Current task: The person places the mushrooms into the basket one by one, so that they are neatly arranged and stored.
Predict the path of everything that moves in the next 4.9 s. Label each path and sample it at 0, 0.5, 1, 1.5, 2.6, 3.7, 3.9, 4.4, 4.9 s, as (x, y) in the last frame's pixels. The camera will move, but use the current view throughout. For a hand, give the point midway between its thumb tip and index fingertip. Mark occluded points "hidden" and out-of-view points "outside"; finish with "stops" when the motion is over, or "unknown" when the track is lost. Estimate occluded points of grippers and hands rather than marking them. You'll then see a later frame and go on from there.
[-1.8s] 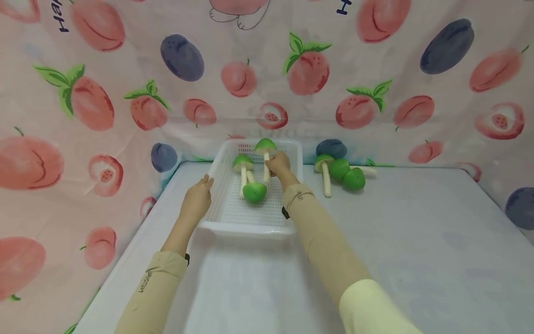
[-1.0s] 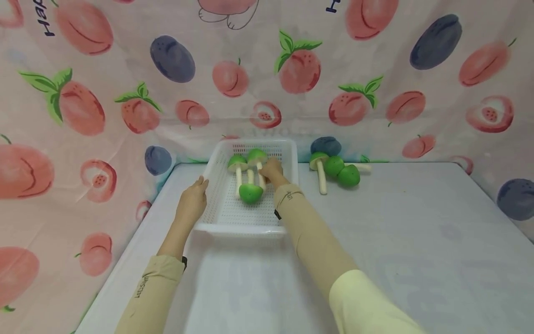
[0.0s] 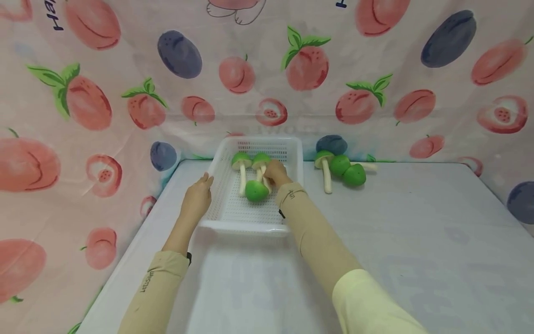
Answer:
right hand: (269, 175) (270, 175) (268, 173) (265, 172) (263, 159) (297, 151) (307, 151) (324, 154) (337, 156)

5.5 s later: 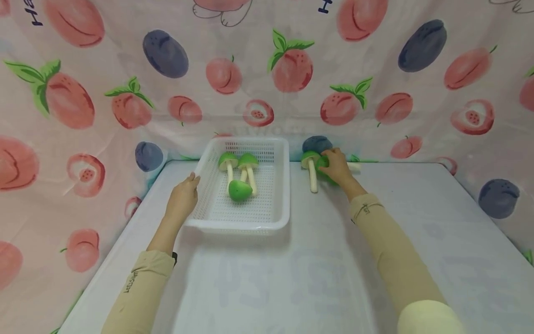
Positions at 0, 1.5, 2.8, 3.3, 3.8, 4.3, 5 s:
green-capped toy mushroom: (325, 164) (329, 161) (322, 155) (323, 157) (317, 161) (313, 167) (308, 173)
right hand: (322, 161) (328, 160) (321, 154) (322, 155) (316, 157) (312, 165) (310, 171)

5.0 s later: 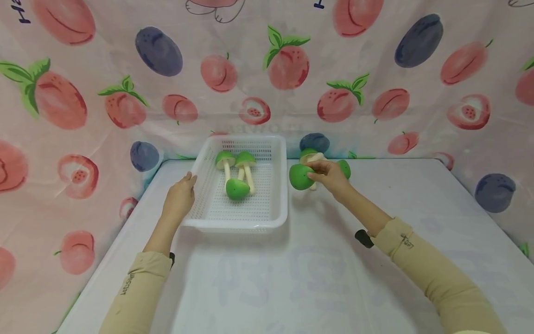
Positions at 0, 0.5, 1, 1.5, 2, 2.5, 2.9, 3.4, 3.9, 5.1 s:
green-capped toy mushroom: (305, 172) (304, 170) (296, 170) (285, 167) (271, 169) (263, 171) (264, 173) (263, 176) stops
right hand: (307, 169) (307, 168) (301, 166) (287, 164) (273, 166) (264, 169) (263, 171) (262, 174) stops

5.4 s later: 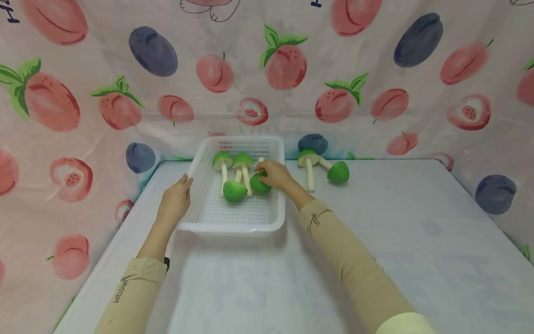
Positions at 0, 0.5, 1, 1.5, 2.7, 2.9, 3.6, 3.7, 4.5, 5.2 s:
right hand: (258, 176) (258, 174) (259, 170) (260, 171) (293, 163) (299, 163) (309, 164) stops

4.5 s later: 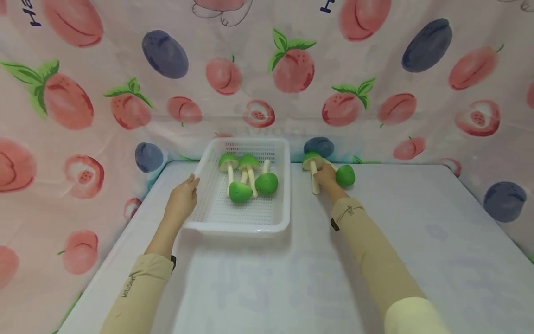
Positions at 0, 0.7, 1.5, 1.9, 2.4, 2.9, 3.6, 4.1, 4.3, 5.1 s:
green-capped toy mushroom: (313, 167) (311, 163) (301, 157) (291, 159) (273, 164) (248, 175) (225, 199) (227, 202) stops
right hand: (317, 171) (315, 168) (307, 164) (297, 166) (282, 171) (261, 178) (239, 199) (240, 202) (241, 203) (246, 204)

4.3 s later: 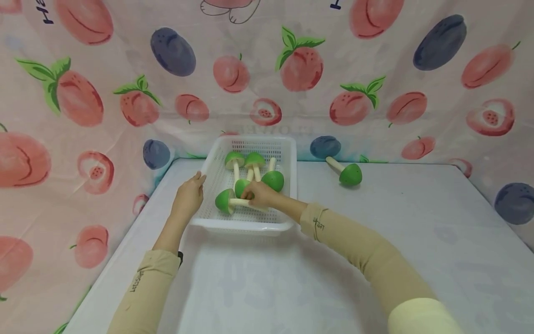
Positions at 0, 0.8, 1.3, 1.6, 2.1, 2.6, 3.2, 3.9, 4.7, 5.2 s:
green-capped toy mushroom: (235, 201) (236, 203) (237, 205) (238, 216) stops
right hand: (247, 201) (252, 202) (251, 199) (248, 196) (256, 189) (269, 183) (294, 174) (338, 169) (351, 163) (352, 165)

